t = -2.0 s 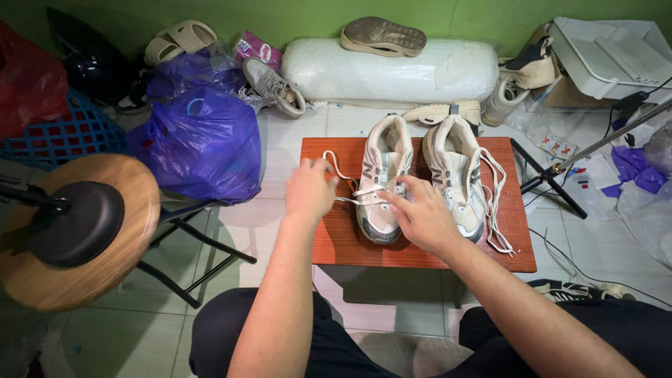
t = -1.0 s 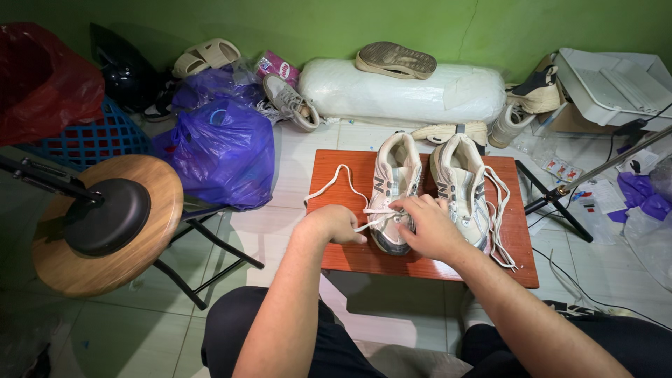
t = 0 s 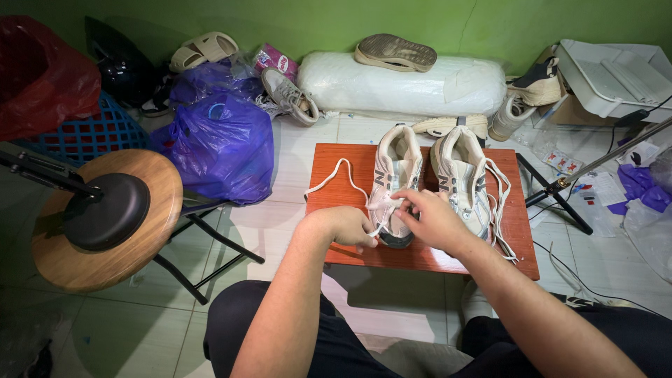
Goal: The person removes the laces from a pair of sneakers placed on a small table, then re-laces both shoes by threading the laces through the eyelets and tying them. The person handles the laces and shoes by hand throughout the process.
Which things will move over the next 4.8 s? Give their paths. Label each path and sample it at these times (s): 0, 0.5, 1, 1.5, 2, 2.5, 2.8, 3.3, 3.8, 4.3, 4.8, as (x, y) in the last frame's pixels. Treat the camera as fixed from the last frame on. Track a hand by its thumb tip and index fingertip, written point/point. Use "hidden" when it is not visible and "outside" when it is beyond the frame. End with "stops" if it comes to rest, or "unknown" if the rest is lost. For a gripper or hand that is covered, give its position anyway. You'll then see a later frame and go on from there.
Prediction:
white shoelace: (376, 218) (377, 205) (381, 208) (380, 205) (391, 209) (383, 207) (413, 227) (394, 229) (390, 212) (384, 231) (379, 216)
left hand: (372, 246)/(369, 246) (375, 247)/(372, 246) (368, 235)/(361, 236) (340, 176)/(326, 178) (338, 148)/(329, 145) (305, 137)/(300, 135) (385, 217)/(397, 212) (425, 304)/(442, 311) (365, 244)/(366, 239) (397, 208)/(391, 209) (381, 194)/(383, 197)
right hand: (399, 217)/(394, 204) (397, 214)/(394, 204) (404, 206)/(396, 193) (426, 262)/(413, 262) (439, 321)/(436, 320) (416, 334)/(406, 318) (414, 222)/(391, 215) (448, 174)/(432, 170) (423, 189)/(413, 188) (392, 219)/(384, 216) (404, 214)/(401, 201)

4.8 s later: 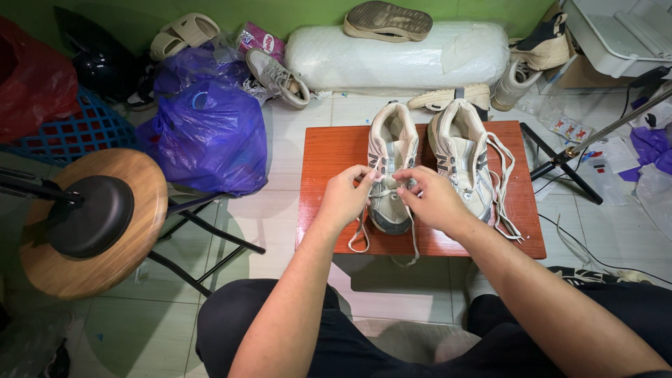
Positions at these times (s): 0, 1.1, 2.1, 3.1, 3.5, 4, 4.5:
white shoelace: (373, 197) (389, 193) (384, 190) (391, 188) (400, 179) (410, 171) (394, 186)
left hand: (374, 175)/(376, 178) (382, 190)/(376, 191) (387, 194)/(379, 173) (384, 204)/(387, 168) (392, 204)/(384, 168) stops
right hand: (399, 194)/(395, 181) (392, 198)/(388, 187) (398, 187)/(395, 184) (399, 189)/(395, 178) (430, 162)/(430, 163) (488, 140)/(494, 128) (398, 178)/(398, 173)

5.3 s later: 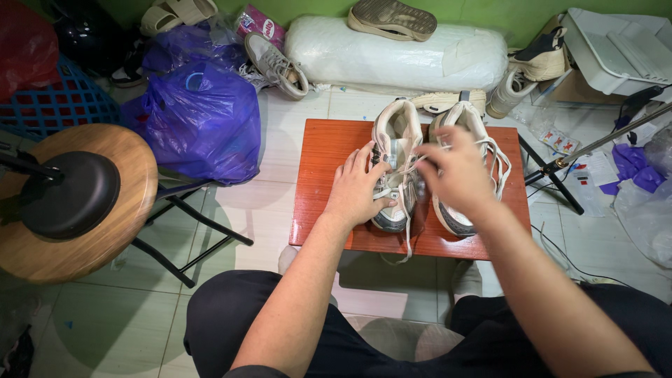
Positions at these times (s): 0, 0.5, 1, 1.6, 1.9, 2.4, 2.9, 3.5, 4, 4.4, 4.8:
white shoelace: (403, 181) (400, 189) (405, 174) (410, 170) (410, 169) (402, 172) (386, 170) (375, 176) (384, 189) (384, 193) (380, 201)
right hand: (420, 167)/(420, 154) (401, 180)/(406, 174) (429, 152)/(432, 149) (480, 124)/(487, 125) (488, 122)/(494, 123) (422, 155)/(422, 145) (404, 218)/(421, 214) (426, 162)/(430, 169) (394, 222)/(406, 216) (386, 210)/(386, 210) (376, 232)/(375, 227)

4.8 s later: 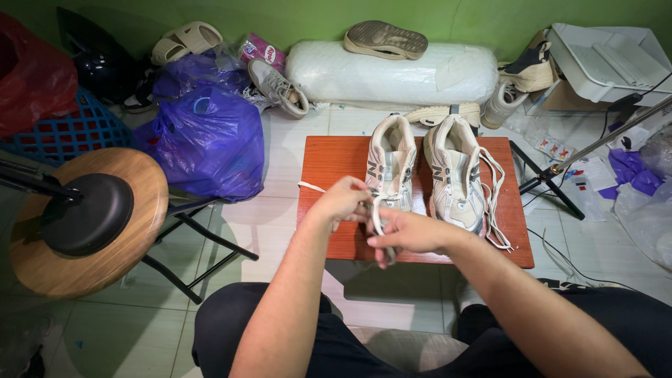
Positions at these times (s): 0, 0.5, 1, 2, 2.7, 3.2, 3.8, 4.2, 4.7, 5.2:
white shoelace: (377, 210) (400, 208) (377, 172) (396, 201) (391, 203) (388, 222) stops
left hand: (368, 189)/(367, 188) (404, 224)/(405, 213) (326, 143)/(322, 156) (410, 233)/(411, 234) (396, 266)/(391, 247) (380, 192)/(370, 186) (387, 193)/(376, 187) (378, 193)/(376, 188) (380, 193)/(378, 188) (375, 186)/(373, 186)
right hand: (373, 241)/(372, 236) (404, 221)/(409, 230) (444, 189)/(448, 193) (460, 161)/(436, 150) (437, 152)/(428, 170) (401, 183)/(395, 183) (394, 188)/(394, 185) (388, 191)/(388, 190) (387, 192)/(384, 190) (381, 199)/(380, 180)

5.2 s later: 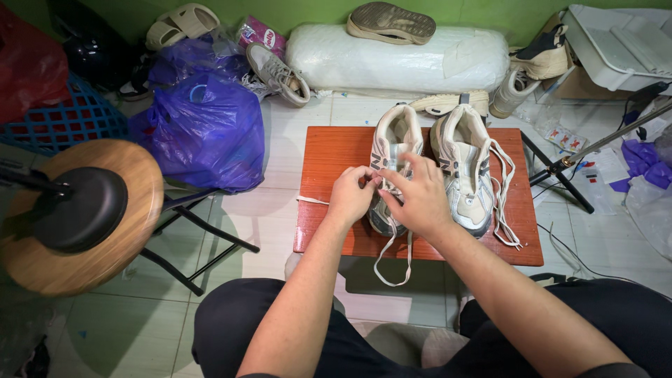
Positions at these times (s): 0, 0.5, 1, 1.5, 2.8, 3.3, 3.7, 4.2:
white shoelace: (392, 218) (377, 192) (372, 188) (384, 195) (382, 187) (371, 179) (383, 183) (374, 184)
left hand: (378, 181)/(375, 180) (337, 160)/(334, 160) (342, 156)/(336, 149) (373, 180)/(369, 174) (374, 184)/(369, 178) (311, 150)/(305, 148) (378, 184)/(376, 167) (368, 176)/(362, 173)
right hand: (383, 194)/(383, 174) (379, 194)/(385, 170) (382, 192)/(385, 171) (399, 208)/(385, 172) (399, 217)/(384, 173) stops

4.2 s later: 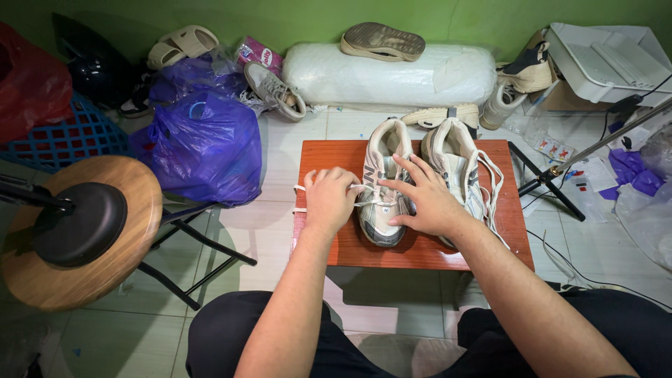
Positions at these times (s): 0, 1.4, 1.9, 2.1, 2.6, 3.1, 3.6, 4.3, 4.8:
white shoelace: (369, 193) (356, 200) (361, 205) (362, 211) (363, 189) (376, 195) (387, 196) (388, 202) (391, 202)
left hand: (362, 185)/(356, 182) (336, 163)/(343, 155) (327, 188)/(330, 182) (329, 210)/(331, 207) (399, 206)/(395, 196) (393, 201)/(389, 196) (385, 195)/(383, 190) (386, 199)/(389, 196) (388, 202)/(392, 198)
right hand: (394, 228)/(379, 184) (378, 241)/(370, 250) (424, 201)/(409, 204) (425, 200)/(412, 195) (398, 203)/(396, 198) (400, 194)/(396, 186) (411, 202)/(393, 184) (404, 203)/(400, 188) (406, 205)/(399, 191)

